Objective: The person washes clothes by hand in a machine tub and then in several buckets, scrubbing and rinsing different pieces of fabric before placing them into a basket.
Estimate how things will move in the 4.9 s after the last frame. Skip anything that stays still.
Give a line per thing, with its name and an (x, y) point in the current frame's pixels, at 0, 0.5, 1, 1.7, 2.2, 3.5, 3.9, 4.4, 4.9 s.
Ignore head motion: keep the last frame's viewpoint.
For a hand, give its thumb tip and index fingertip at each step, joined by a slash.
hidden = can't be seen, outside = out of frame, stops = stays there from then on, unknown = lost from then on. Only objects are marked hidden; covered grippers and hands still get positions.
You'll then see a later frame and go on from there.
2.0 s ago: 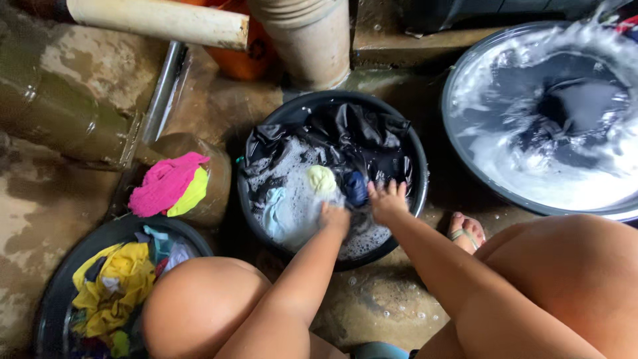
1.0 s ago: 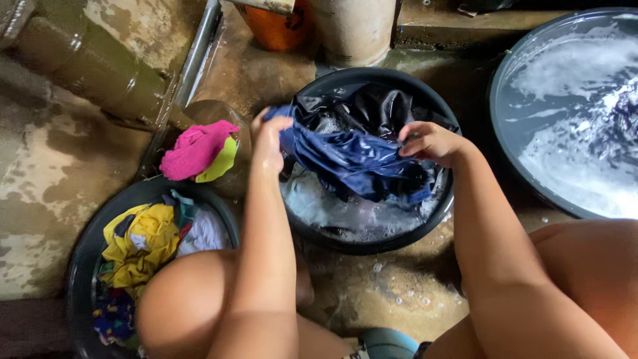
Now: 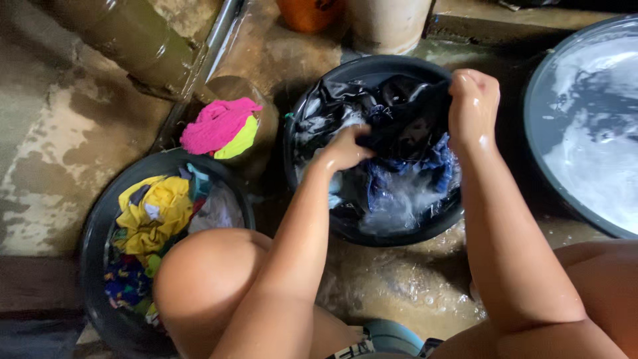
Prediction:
navy blue shorts: (409, 135) (372, 155) (392, 160) (377, 139) (390, 137) (407, 118) (375, 143) (372, 151) (383, 135)
left hand: (369, 155)/(371, 138) (376, 193)/(372, 169) (357, 157)/(355, 146) (370, 185)/(373, 170) (350, 136)/(351, 125) (320, 99)/(304, 98) (378, 173)/(369, 142) (372, 178)/(369, 175) (329, 131)/(337, 99)
right hand: (459, 84)/(456, 96) (389, 187)/(389, 180) (428, 123)/(424, 126) (403, 170)/(400, 162) (426, 123)/(424, 123) (502, 98)/(489, 85) (392, 175)/(392, 165) (420, 156)/(410, 145) (458, 121)/(434, 106)

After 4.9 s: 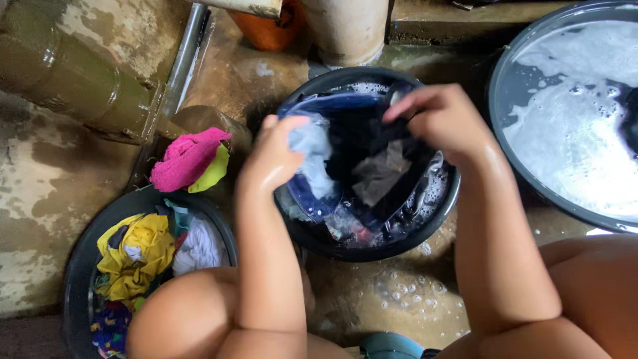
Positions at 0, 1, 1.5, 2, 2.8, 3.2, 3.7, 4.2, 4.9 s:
navy blue shorts: (354, 155) (356, 140) (355, 176) (356, 161) (339, 154) (393, 99) (411, 166) (355, 163) (359, 183)
left hand: (300, 157)/(304, 124) (320, 165)/(303, 134) (343, 179)/(344, 147) (361, 194)/(356, 174) (355, 211)/(341, 179) (355, 88)/(312, 48) (378, 133)/(395, 141) (325, 139)/(338, 142) (350, 141)/(353, 148)
right hand: (424, 134)/(399, 122) (415, 123)/(394, 99) (368, 170)/(372, 164) (379, 178)/(379, 180) (357, 129)/(343, 137) (472, 98)/(453, 106) (441, 123)/(408, 119) (400, 142)/(393, 115) (351, 258)/(335, 248)

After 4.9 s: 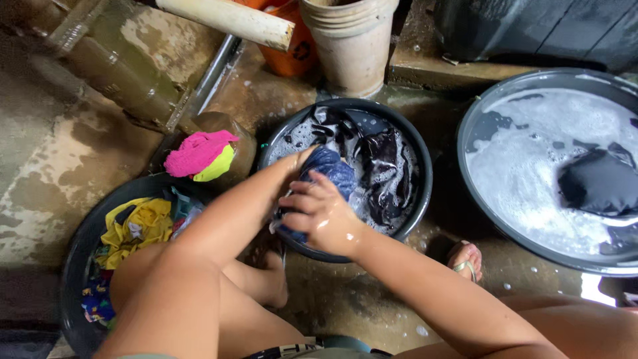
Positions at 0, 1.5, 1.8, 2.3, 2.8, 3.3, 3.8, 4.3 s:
navy blue shorts: (324, 179) (485, 145) stops
light blue cloth: (285, 188) (285, 188) (285, 188) (285, 188) (324, 220) (365, 177) (336, 206) (325, 189)
coral red cloth: (327, 229) (327, 229) (327, 229) (369, 220) (365, 192) (365, 192) (365, 192) hidden
left hand: (331, 154)/(334, 161) (315, 238)/(307, 218) (327, 235)/(317, 220) (371, 236)/(372, 227) (318, 216)/(313, 218) (318, 189)/(309, 179) (325, 222)/(329, 214) (335, 176)/(326, 172)
right hand: (306, 233)/(292, 220) (414, 170)/(399, 164) (349, 211)/(342, 212) (372, 210)/(371, 207) (351, 221)/(354, 213) (387, 177)/(388, 175) (345, 237)/(348, 234) (376, 177)/(378, 173)

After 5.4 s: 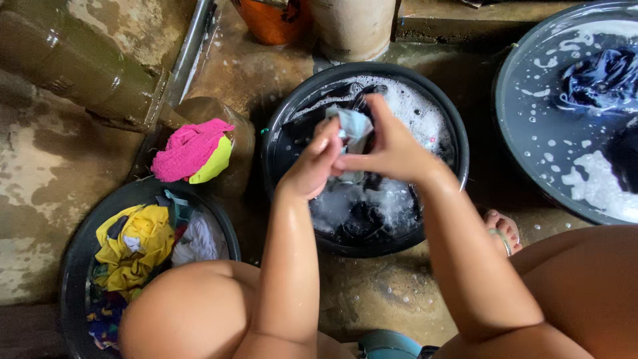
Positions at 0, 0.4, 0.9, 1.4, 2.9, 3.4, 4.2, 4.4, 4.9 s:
light blue cloth: (349, 130) (356, 174) (386, 132) (359, 158) (589, 128) stops
maroon and gray garment: hidden hidden hidden hidden hidden (369, 158) (369, 176) (367, 167) (361, 174)
coral red cloth: (408, 183) (408, 183) (408, 183) (408, 183) (408, 183) (404, 185) (397, 188) (398, 181) (377, 168)
left hand: (334, 137)/(346, 123) (360, 209)/(355, 202) (358, 167)/(351, 147) (350, 138)/(345, 131) (347, 216)/(340, 202) (349, 149)/(345, 120) (359, 184)/(358, 177) (353, 150)/(356, 142) (339, 182)/(326, 172)
right hand: (354, 160)/(360, 114) (374, 213)/(372, 209) (415, 114)/(398, 115) (372, 140)/(357, 137) (368, 217)/(373, 217) (387, 133)/(386, 137) (388, 155)/(382, 157) (394, 147)/(395, 136) (386, 170)/(391, 163)

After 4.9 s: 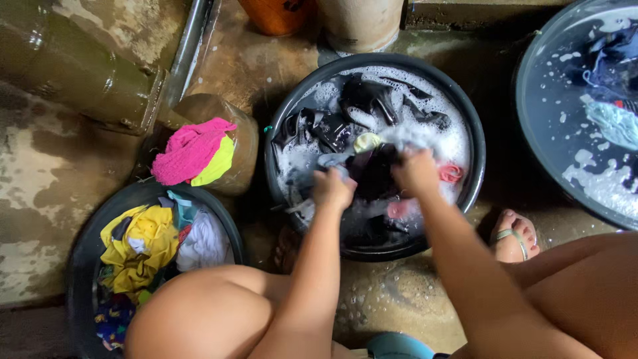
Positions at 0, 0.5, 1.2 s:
maroon and gray garment: (371, 172) (366, 191) (396, 172)
left hand: (348, 180)/(334, 169) (359, 226)/(358, 218) (371, 155)/(365, 133)
right hand: (397, 167)/(403, 159) (391, 197)/(391, 197) (422, 142)/(426, 124)

